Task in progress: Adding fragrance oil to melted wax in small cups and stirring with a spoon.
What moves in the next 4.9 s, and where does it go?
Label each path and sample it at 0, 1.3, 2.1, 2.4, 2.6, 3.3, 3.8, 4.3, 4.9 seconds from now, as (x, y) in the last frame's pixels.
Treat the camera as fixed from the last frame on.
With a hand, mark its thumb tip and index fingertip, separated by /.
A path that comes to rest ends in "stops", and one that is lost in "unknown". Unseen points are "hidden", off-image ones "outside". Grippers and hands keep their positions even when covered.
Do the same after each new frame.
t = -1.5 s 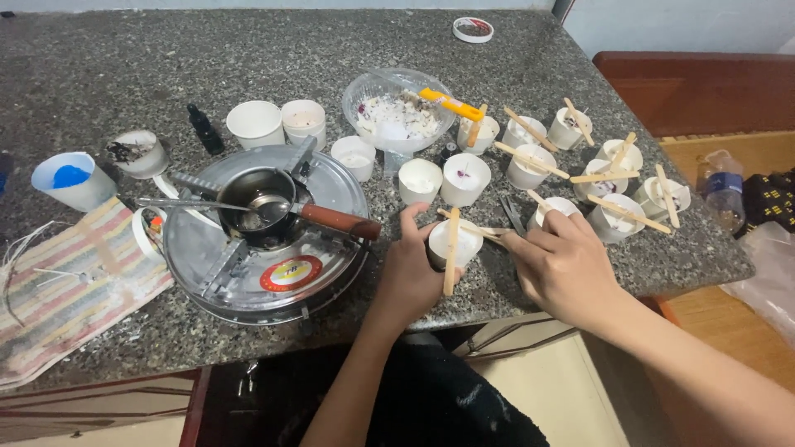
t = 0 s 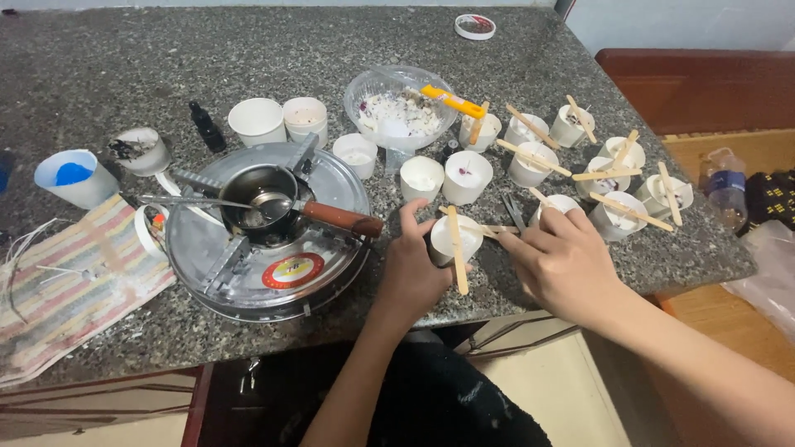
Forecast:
wooden popsicle stick: (457, 250) (467, 248) (468, 246) (467, 247) (467, 246) (458, 239) (451, 238) (448, 260) (442, 257)
wooden popsicle stick: (475, 226) (442, 166) (455, 171) (453, 173) (456, 174) (462, 175) stops
left hand: (471, 272)/(428, 203) (461, 268)/(416, 196) (463, 269)/(416, 196) (463, 268)/(415, 195) (466, 269)/(418, 190) (452, 264)/(419, 183) (414, 284)/(412, 228) (400, 307)/(402, 262) (396, 310)/(391, 261)
right hand: (519, 250)/(503, 237) (489, 179)/(473, 174) (490, 185)/(483, 181) (491, 186)/(479, 178) (493, 191)/(480, 185) (485, 199)/(459, 180) (446, 255)/(460, 166) (444, 278)/(462, 182) (445, 278)/(475, 183)

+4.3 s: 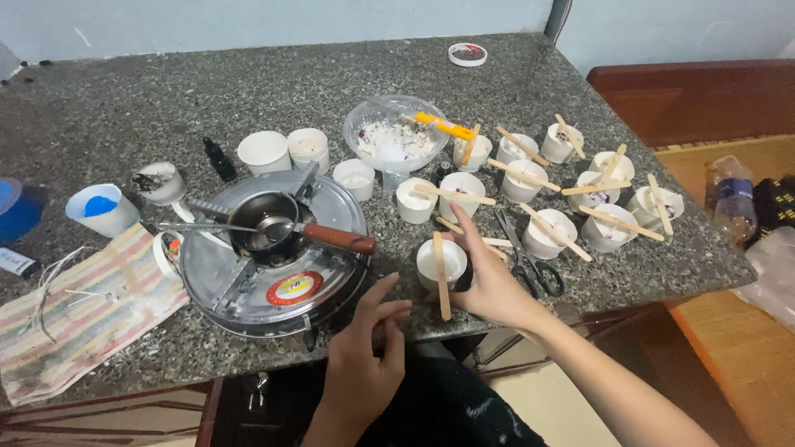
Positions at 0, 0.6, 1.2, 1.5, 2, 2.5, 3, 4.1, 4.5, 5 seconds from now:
wooden popsicle stick: (441, 276) (435, 272) (436, 264) (437, 262) (439, 262) (434, 263) (428, 265) (431, 255) (426, 261) (426, 261)
left hand: (395, 321)/(394, 279) (390, 324)/(383, 278) (418, 286)/(417, 259) (420, 285)/(419, 258) (417, 282)/(417, 256) (419, 289)/(410, 260) (388, 311)/(386, 296) (392, 310)/(392, 294) (392, 312)/(391, 294) (442, 313)/(465, 253)
right hand: (439, 293)/(451, 201) (438, 292)/(464, 202) (428, 295)/(462, 208) (437, 302)/(463, 209) (433, 300)/(463, 212) (441, 308)/(470, 208) (426, 301)/(419, 199) (436, 296)/(418, 201) (433, 296)/(418, 201) (451, 296)/(439, 281)

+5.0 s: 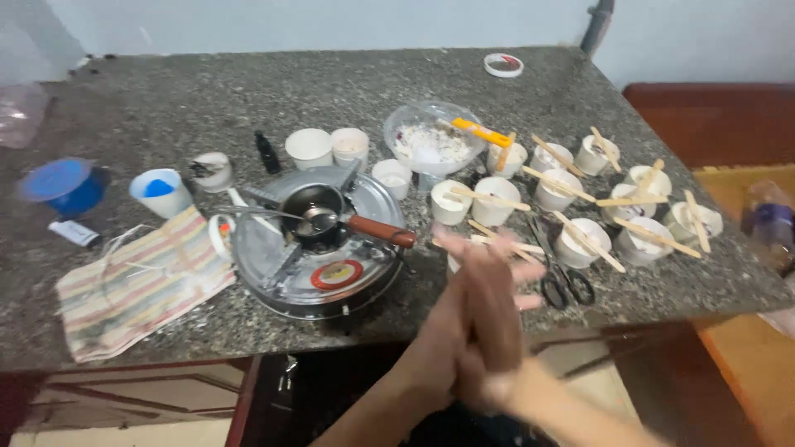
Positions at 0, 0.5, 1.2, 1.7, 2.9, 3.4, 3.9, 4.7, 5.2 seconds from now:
striped cloth: (143, 283) (143, 283) (183, 273) (160, 268) (176, 261) (142, 269) (134, 279) (130, 293) (136, 299)
short wick with metal tab: (149, 267) hidden hidden hidden (205, 204) (198, 205) (192, 206) stops
left hand: (485, 300)/(508, 247) (247, 203)/(248, 165) (143, 261)/(141, 261) (153, 190)/(149, 212) (192, 185)/(198, 199) (162, 195)/(169, 207) (152, 232)/(158, 230) (131, 315)/(132, 314) (121, 323)/(103, 315)
right hand: (481, 295)/(471, 280) (547, 182)/(516, 53) (130, 369)/(110, 345) (107, 373)/(112, 359) (129, 370)/(150, 343) (97, 369)/(92, 329) (80, 389)/(68, 355) (161, 334)/(145, 304) (130, 337)/(141, 309)

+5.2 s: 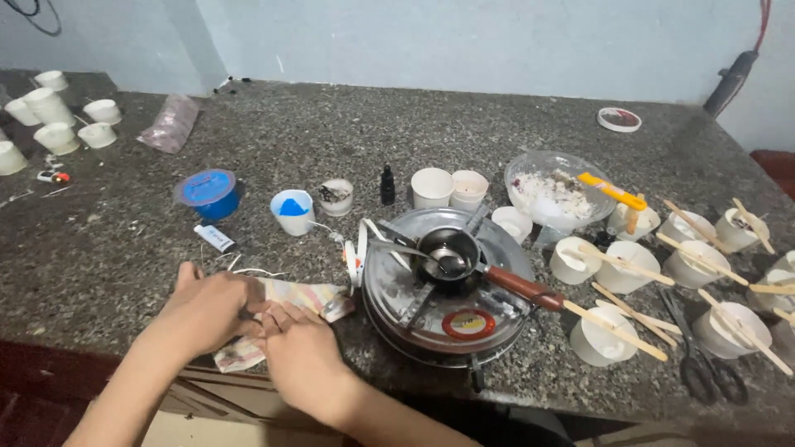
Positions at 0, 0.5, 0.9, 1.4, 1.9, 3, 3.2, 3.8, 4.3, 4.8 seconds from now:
white paper cup of wax: (602, 337) (602, 337) (602, 337) (602, 337) (602, 337) (611, 333) (622, 324) (615, 290) (597, 262) (572, 242)
wooden popsicle stick: (614, 330) (614, 330) (614, 330) (614, 330) (614, 330) (617, 320) (625, 311) (617, 276) (603, 250) (576, 231)
striped cloth: (283, 313) (300, 305) (309, 305) stops
left hand: (253, 329)/(241, 319) (254, 314)/(264, 305) (258, 277)/(274, 295) (381, 234)/(376, 217) (388, 229)/(395, 223) (374, 231)/(389, 230) (375, 232)/(389, 230) (383, 230)/(395, 229) (381, 230)/(395, 230) (371, 238)/(389, 236)
right hand: (259, 344)/(268, 317) (257, 357)/(272, 330) (293, 438)/(280, 418) (650, 374)/(686, 286) (597, 379)/(607, 281) (597, 360)/(614, 276) (609, 354)/(629, 266) (602, 321)/(625, 229) (582, 297)/(605, 205) (558, 274)/(574, 181)

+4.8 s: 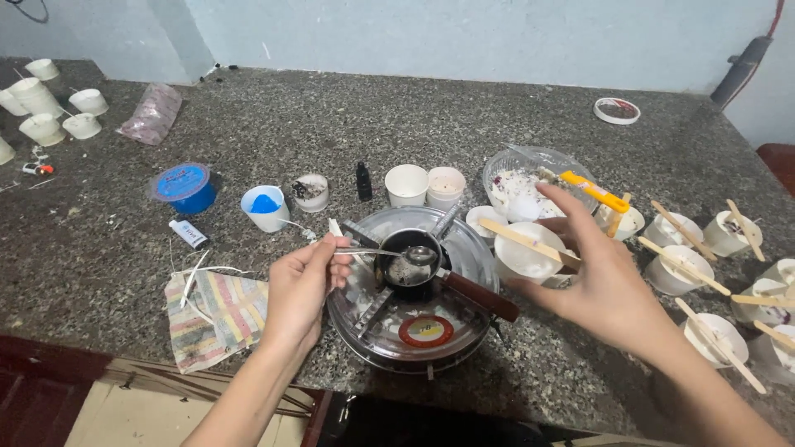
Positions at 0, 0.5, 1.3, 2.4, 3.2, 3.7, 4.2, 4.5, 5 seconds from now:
white paper cup of wax: (528, 253) (496, 252) (479, 257) (493, 267) (497, 265) (508, 256) (511, 257) (509, 256) (497, 253)
wooden popsicle stick: (529, 243) (493, 241) (476, 243) (490, 253) (497, 251) (510, 244) (510, 246) (508, 245) (501, 241)
metal spoon: (385, 252) (384, 231) (423, 240) (420, 240) (377, 204) (375, 243) (378, 245) (381, 247) (387, 231)
left hand: (331, 242)/(351, 239) (320, 210)/(342, 211) (372, 205)/(394, 214) (393, 194)/(409, 209) (318, 168)/(339, 178) (329, 216)/(347, 222) (341, 220)/(359, 229) (337, 225)/(353, 231) (332, 208)/(351, 212)
right hand: (514, 286)/(537, 188) (472, 285)/(501, 183) (456, 293)/(484, 187) (473, 310)/(493, 193) (475, 302)/(497, 196) (483, 293)/(514, 195) (489, 292)/(523, 192) (490, 291)/(521, 192) (482, 287)/(513, 189)

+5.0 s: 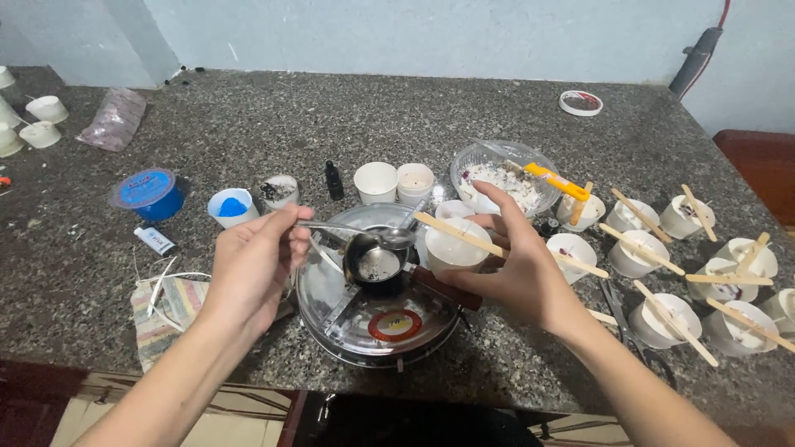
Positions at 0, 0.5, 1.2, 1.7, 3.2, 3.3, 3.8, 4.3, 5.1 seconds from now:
metal spoon: (358, 230) (406, 234) (427, 242) (433, 240) (347, 243) (348, 243) (354, 246) (357, 225) (402, 223)
left hand: (297, 209)/(316, 212) (349, 204)/(370, 210) (380, 218)/(405, 227) (405, 215)/(430, 223) (297, 220)/(317, 227) (299, 220)/(319, 229) (304, 231)/(322, 235) (291, 210)/(314, 211) (342, 204)/(362, 210)
right hand: (446, 280)/(474, 183) (438, 279)/(470, 182) (436, 275)/(471, 186) (437, 276)/(470, 187) (451, 286)/(478, 195) (451, 287)/(477, 197) (448, 283)/(476, 194) (443, 275)/(472, 189) (433, 264)/(475, 185)

